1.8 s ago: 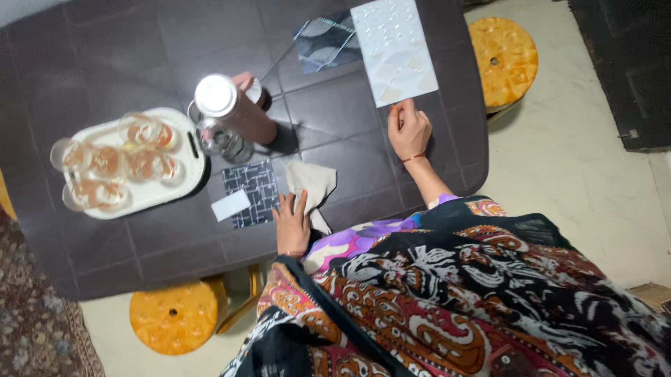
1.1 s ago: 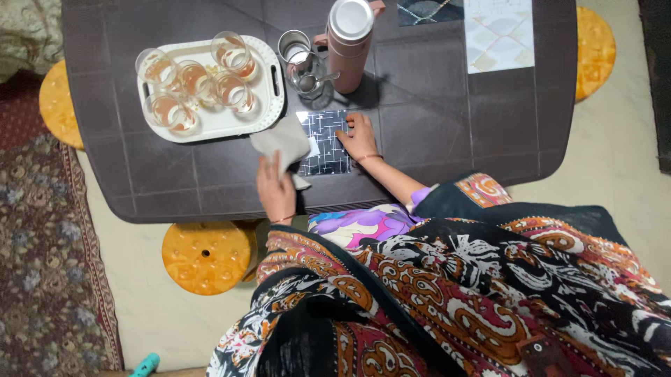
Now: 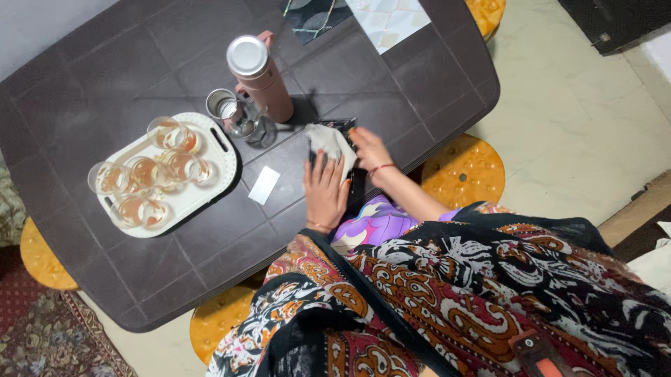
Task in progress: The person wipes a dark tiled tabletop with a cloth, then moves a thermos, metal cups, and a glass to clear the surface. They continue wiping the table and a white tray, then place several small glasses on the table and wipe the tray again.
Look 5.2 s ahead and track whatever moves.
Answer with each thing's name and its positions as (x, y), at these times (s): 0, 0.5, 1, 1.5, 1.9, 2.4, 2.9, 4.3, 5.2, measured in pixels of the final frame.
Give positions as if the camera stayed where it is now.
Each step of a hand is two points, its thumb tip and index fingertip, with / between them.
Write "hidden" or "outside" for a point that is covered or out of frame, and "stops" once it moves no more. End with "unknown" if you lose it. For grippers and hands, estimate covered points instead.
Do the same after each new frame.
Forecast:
beige cloth: (330, 149) (345, 123) (352, 100) (340, 104) (320, 138) stops
black grid-patterned square tile: (344, 152) (355, 124) (371, 103) (373, 133) (359, 85) (354, 84) (348, 69) (342, 48) (342, 49)
left hand: (343, 178)/(338, 155) (359, 156)/(353, 130) (370, 131)/(361, 106) (331, 96)/(331, 103) (316, 155)/(306, 154) (326, 157)/(309, 152) (326, 157)/(310, 152) unknown
right hand: (353, 133)/(346, 133) (378, 101)/(367, 102) (396, 80)/(384, 85) (378, 103)/(370, 110) (393, 72)/(382, 73) (384, 101)/(379, 99) (343, 112)/(339, 85) (334, 86)/(332, 62) (334, 86)/(333, 62)

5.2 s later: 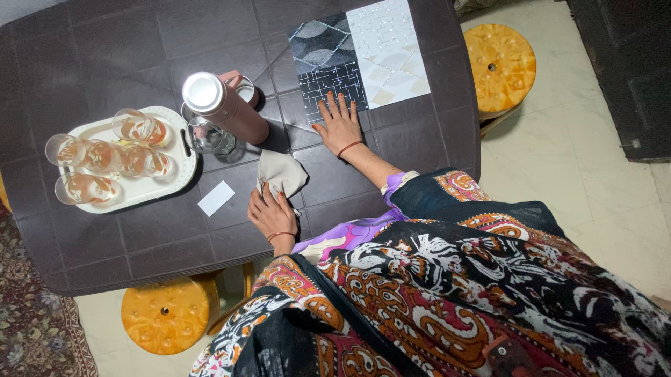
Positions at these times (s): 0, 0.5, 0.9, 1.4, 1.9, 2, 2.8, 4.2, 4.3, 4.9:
right hand: (314, 125)/(321, 101) (314, 124)/(322, 100) (314, 123)/(324, 100) (315, 123)/(324, 99) (321, 114)/(328, 93) (323, 112)/(331, 88) (327, 99)/(346, 74) (328, 97)/(345, 70) (331, 97)/(336, 84) (322, 168)/(321, 165)

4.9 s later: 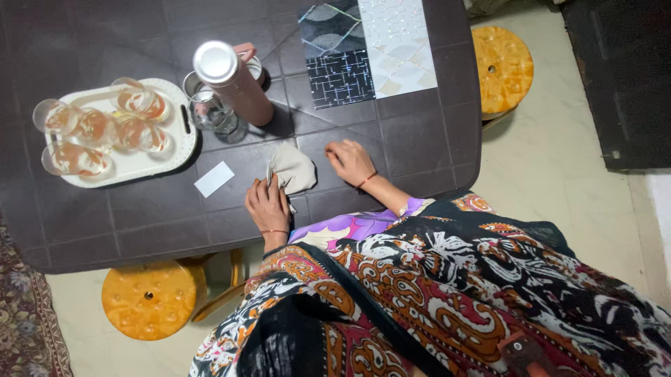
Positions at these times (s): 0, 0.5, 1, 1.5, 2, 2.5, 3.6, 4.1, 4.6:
beige cloth: (291, 170) (231, 197) (204, 201) (288, 174) (281, 200) (264, 145) (272, 108) (289, 164) (314, 201)
pink thermos: (235, 86) (245, 83) (265, 83) (319, 183) (330, 159) (298, 168) (297, 176) (325, 130) (297, 141)
left hand: (280, 190)/(274, 177) (221, 212)/(215, 200) (182, 214)/(183, 200) (299, 200)/(308, 176) (296, 230)/(307, 207) (277, 178)/(277, 143) (273, 121)/(267, 82) (310, 186)/(291, 145) (270, 158)/(298, 161)
right hand: (329, 154)/(329, 150) (236, 109)/(263, 53) (240, 105)/(270, 67) (333, 174)/(319, 154) (341, 160)/(329, 133) (308, 158)/(296, 137) (303, 152)/(296, 150) (343, 119)/(319, 105) (331, 107)/(280, 87)

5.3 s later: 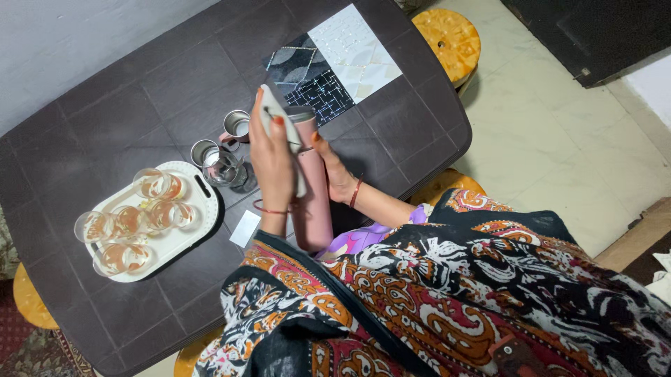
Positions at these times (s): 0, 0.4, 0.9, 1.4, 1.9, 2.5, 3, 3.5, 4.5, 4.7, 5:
beige cloth: (281, 124) (304, 191) (310, 199) (308, 155) (311, 213) (322, 194) (300, 199) stops
pink thermos: (307, 180) (324, 149) (312, 160) (319, 168) (336, 152) (348, 133) outside outside outside (342, 1) (341, 3)
left hand: (285, 123)/(262, 96) (333, 201)/(303, 171) (336, 205)/(292, 178) (334, 161)/(290, 133) (337, 218)/(328, 185) (350, 196)/(321, 168) (339, 210)/(297, 187) stops
right hand: (320, 137)/(288, 134) (352, 104)/(306, 116) (314, 130)/(309, 126) (325, 145)/(306, 131) (354, 123)/(309, 133) (349, 166)/(341, 132) (334, 22)/outside (326, 9)/outside stops

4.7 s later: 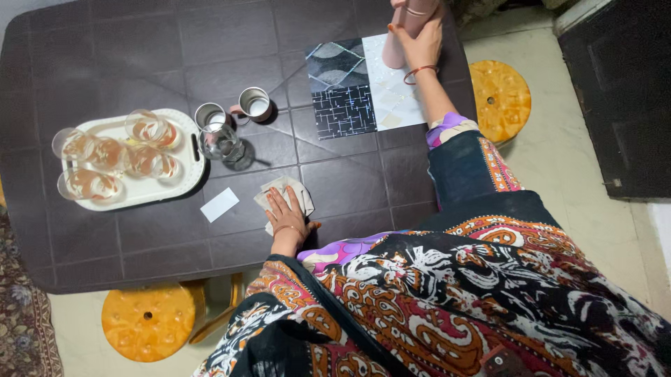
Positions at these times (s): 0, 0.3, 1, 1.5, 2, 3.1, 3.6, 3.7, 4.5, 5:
beige cloth: (284, 200) (284, 199) (283, 196) (278, 199) (267, 202) (228, 193) (277, 167) (283, 180) (283, 193) (239, 240)
pink thermos: (406, 28) (405, 29) (385, 57) stops
clear glass mug: (223, 145) (223, 145) (223, 145) (223, 145) (223, 145) hidden hidden hidden (305, 145) (347, 102)
metal spoon: hidden hidden (227, 148) (225, 146) (288, 161) (278, 166) stops
left hand: (319, 225)/(285, 187) (318, 225)/(285, 186) (295, 216)/(286, 189) (284, 218)/(281, 196) (271, 216)/(266, 198) (240, 211)/(216, 185) (279, 188)/(275, 172) (285, 200)/(277, 180) (266, 187)/(286, 200) (218, 236)/(245, 223)
right hand: (391, 27)/outside (393, 26)/outside (263, 154)/(268, 123) (246, 141)/(242, 140) (317, 172)/(312, 167) (252, 189)/(244, 181) (293, 186)/(286, 184) (296, 185)/(289, 182) (313, 173)/(308, 170) (342, 121)/(340, 119)

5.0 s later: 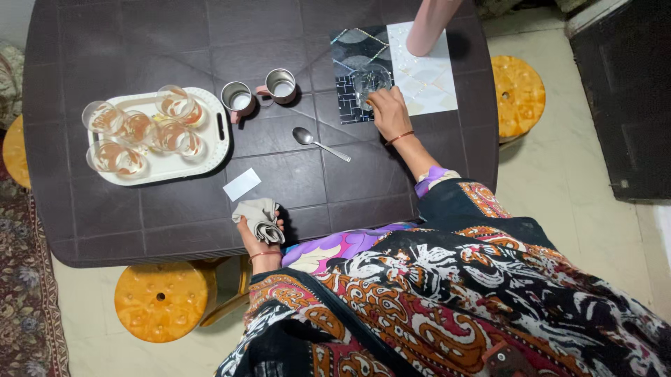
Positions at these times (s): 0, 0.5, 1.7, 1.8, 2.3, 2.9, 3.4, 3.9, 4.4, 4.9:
beige cloth: (260, 220) (267, 205) (307, 161) (289, 151) (282, 155) (285, 184) (222, 201) (221, 201) (298, 178) (308, 176)
small white rectangular tile: (241, 184) (241, 184) (241, 184) (241, 184) (241, 184) (241, 184) (241, 184) (245, 187) (304, 181) (302, 174)
metal spoon: (320, 145) (314, 142) (317, 177) (316, 172) (385, 88) stops
left hand: (240, 215)/(267, 203) (250, 200)/(264, 195) (301, 170)/(307, 155) (289, 163)/(292, 149) (285, 169)/(279, 151) (283, 201)/(282, 180) (228, 214)/(221, 194) (228, 213)/(223, 193) (290, 190)/(301, 174) (299, 186)/(307, 170)
right hand: (370, 102)/(369, 100) (329, 148)/(332, 140) (328, 178)/(322, 179) (331, 172)/(327, 174) (393, 96)/(388, 89) (404, 75)/(413, 76) (275, 163)/(274, 168) (261, 183)/(264, 182) (315, 188)/(315, 191) (318, 187)/(318, 190)

